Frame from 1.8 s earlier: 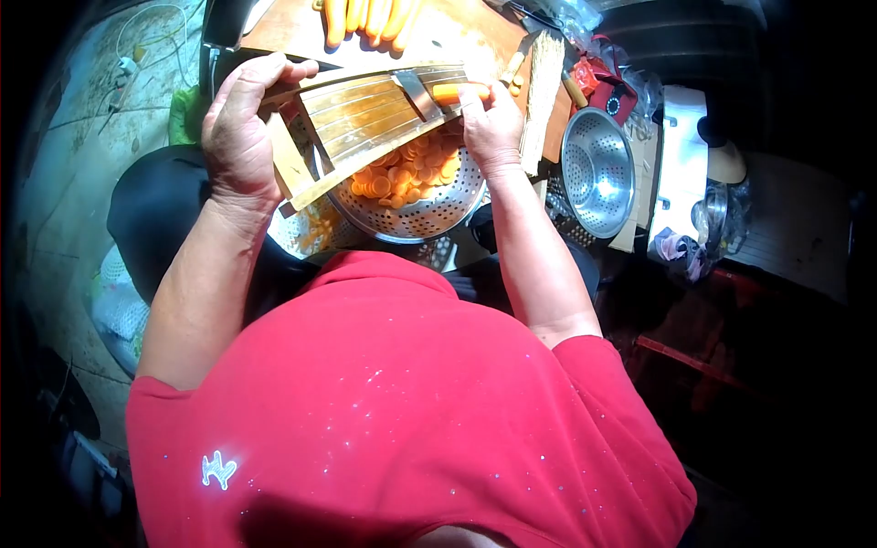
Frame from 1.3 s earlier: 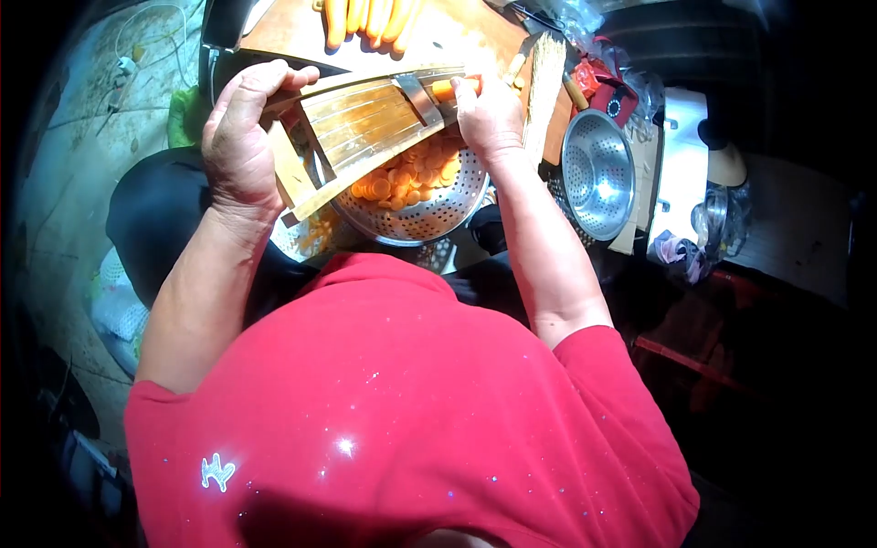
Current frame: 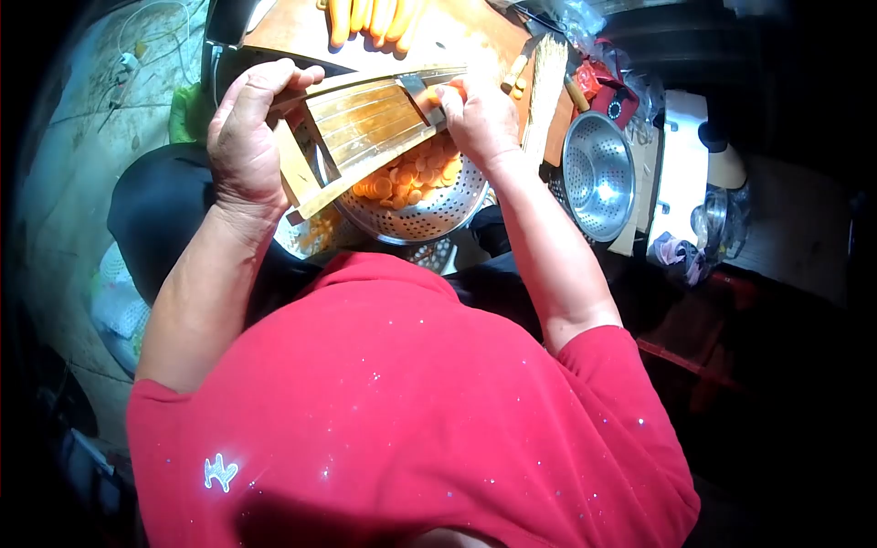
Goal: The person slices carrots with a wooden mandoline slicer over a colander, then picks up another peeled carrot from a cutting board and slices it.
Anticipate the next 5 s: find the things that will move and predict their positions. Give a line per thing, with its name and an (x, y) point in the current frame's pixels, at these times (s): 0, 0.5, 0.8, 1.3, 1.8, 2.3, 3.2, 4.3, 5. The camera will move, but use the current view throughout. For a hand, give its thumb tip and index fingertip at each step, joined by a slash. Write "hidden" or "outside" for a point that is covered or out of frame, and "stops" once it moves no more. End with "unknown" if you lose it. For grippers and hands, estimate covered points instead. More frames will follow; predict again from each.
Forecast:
short peeled carrot piece: (441, 93) (406, 108) (402, 108) (438, 101) (436, 102) (429, 103) (406, 112) (404, 109) (428, 101)
right hand: (440, 89)/(446, 97) (406, 109)/(417, 102) (400, 110)/(417, 113) (441, 99)/(443, 100) (444, 101)/(440, 93) (438, 101)/(433, 100) (414, 116)/(419, 112) (416, 112)/(416, 105) (438, 96)/(438, 95)

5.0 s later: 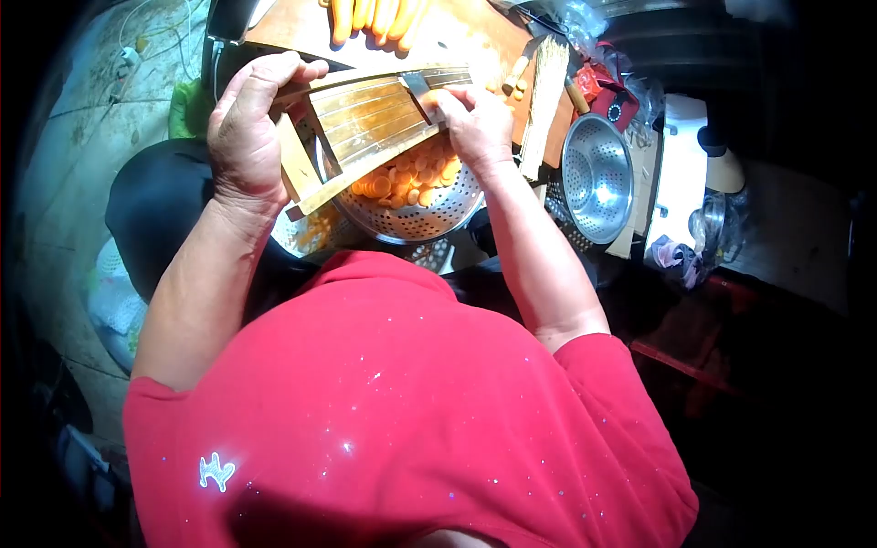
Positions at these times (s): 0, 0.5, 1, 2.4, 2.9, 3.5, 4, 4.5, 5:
wooden mandoline slicer: (375, 122) (376, 120) (374, 118) (392, 90) (374, 69) (383, 71) (390, 114) stops
short peeled carrot piece: (430, 101) (444, 99) (407, 109) hidden hidden hidden hidden hidden hidden
long peeled carrot: (407, 14) (407, 14) (407, 14) (407, 14) outside outside (497, 80) (493, 78) (502, 91)
right hand: (440, 97)/(439, 95) (449, 99)/(450, 97) (416, 113)/(420, 111) (503, 77)/(506, 81) (419, 19)/outside outside (539, 85)/(538, 53) (473, 74)/(484, 57) (488, 101)/(488, 73)

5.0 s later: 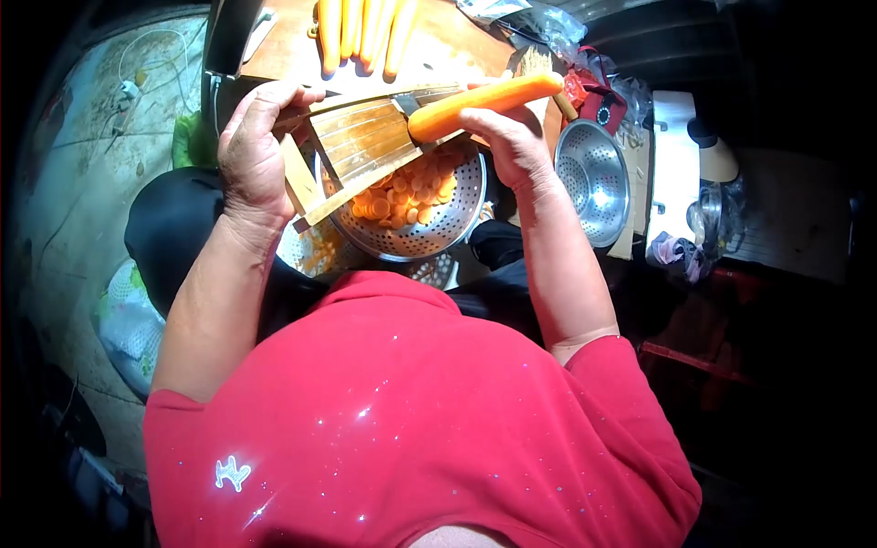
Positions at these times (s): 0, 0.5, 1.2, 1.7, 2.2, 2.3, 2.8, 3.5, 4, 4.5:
long peeled carrot: (485, 103) (473, 102) (489, 93) (480, 107) (466, 115) (480, 104) (490, 105) (461, 118) (469, 110) (483, 105)
left hand: (280, 85)/(299, 82) (279, 91)/(298, 91) (281, 93)/(297, 92) (281, 93)/(295, 92) (274, 98)/(295, 99) (276, 98)/(298, 99) (275, 92)/(292, 95) stops
right hand: (469, 114)/(469, 87) (434, 119)/(439, 95) (462, 99)/(460, 97) (444, 118)/(440, 108) (419, 138)/(424, 114) (440, 115)/(438, 110) (454, 114)/(454, 116) (413, 136)/(412, 121) (422, 120)/(421, 120) (439, 107)/(436, 112)

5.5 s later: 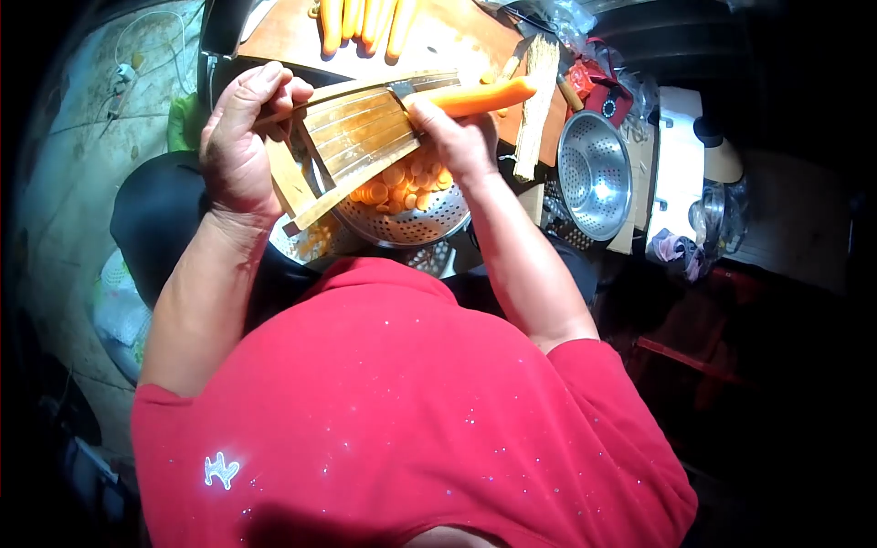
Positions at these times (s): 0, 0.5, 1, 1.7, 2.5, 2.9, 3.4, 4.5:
long peeled carrot: (471, 100) (480, 96) (474, 93) (452, 101) (439, 112) (442, 110) (441, 112) (475, 96)
right hand: (418, 104)/(418, 102) (429, 98)/(433, 98) (456, 90)/(463, 84) (428, 108)/(437, 93) (406, 123)/(418, 106) (412, 117)/(420, 106) (401, 120)/(414, 108) (437, 88)/(441, 92)

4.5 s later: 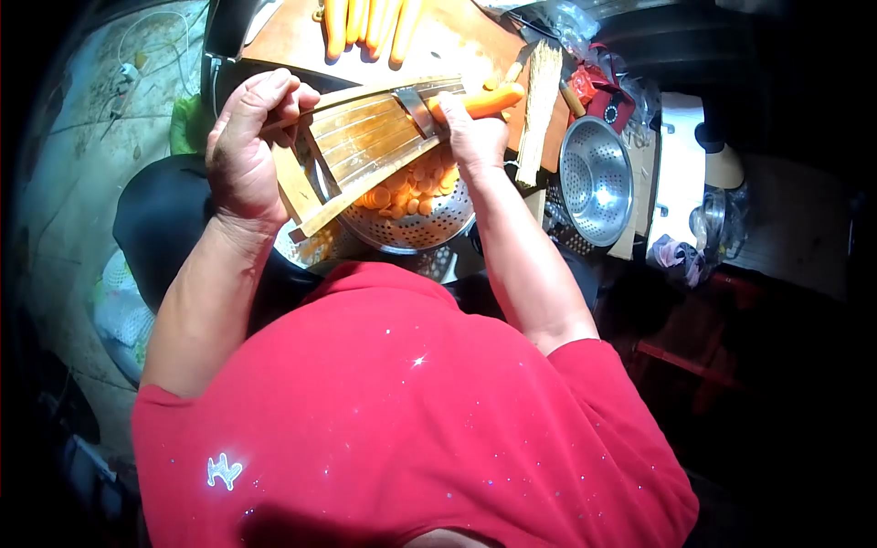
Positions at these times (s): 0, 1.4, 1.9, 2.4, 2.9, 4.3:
long peeled carrot: (478, 103) (479, 101) (466, 110) (436, 123) (438, 125) (425, 127)
right hand: (441, 95)/(445, 98) (464, 97)/(473, 99) (440, 105)/(441, 107) (408, 127)/(421, 116) (400, 137)/(416, 121) (407, 132)/(423, 126)

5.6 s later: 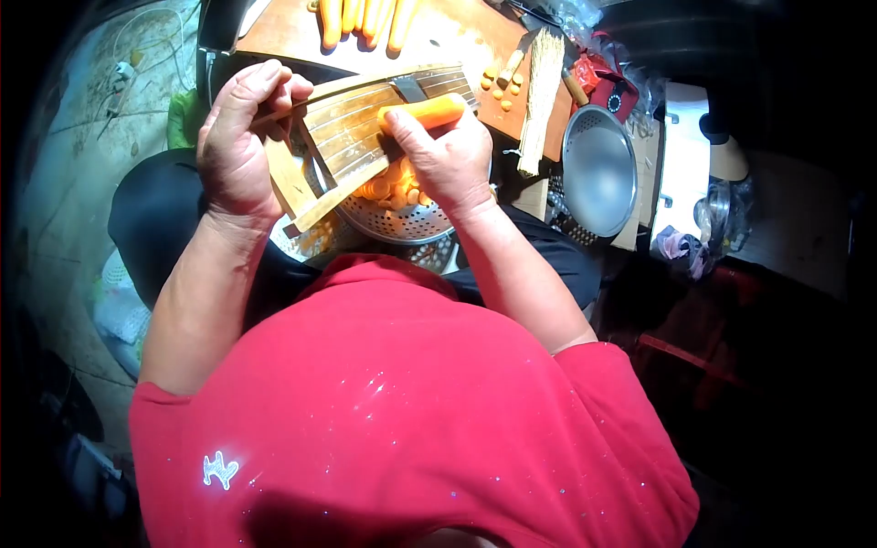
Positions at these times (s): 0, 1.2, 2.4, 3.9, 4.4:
long peeled carrot: (421, 114) (443, 101) (410, 115) (459, 97) (452, 98)
right hand: (395, 119)/(414, 112) (432, 95)/(462, 87) (398, 111)/(432, 98) (443, 90)/(465, 89) (456, 96)/(455, 94)

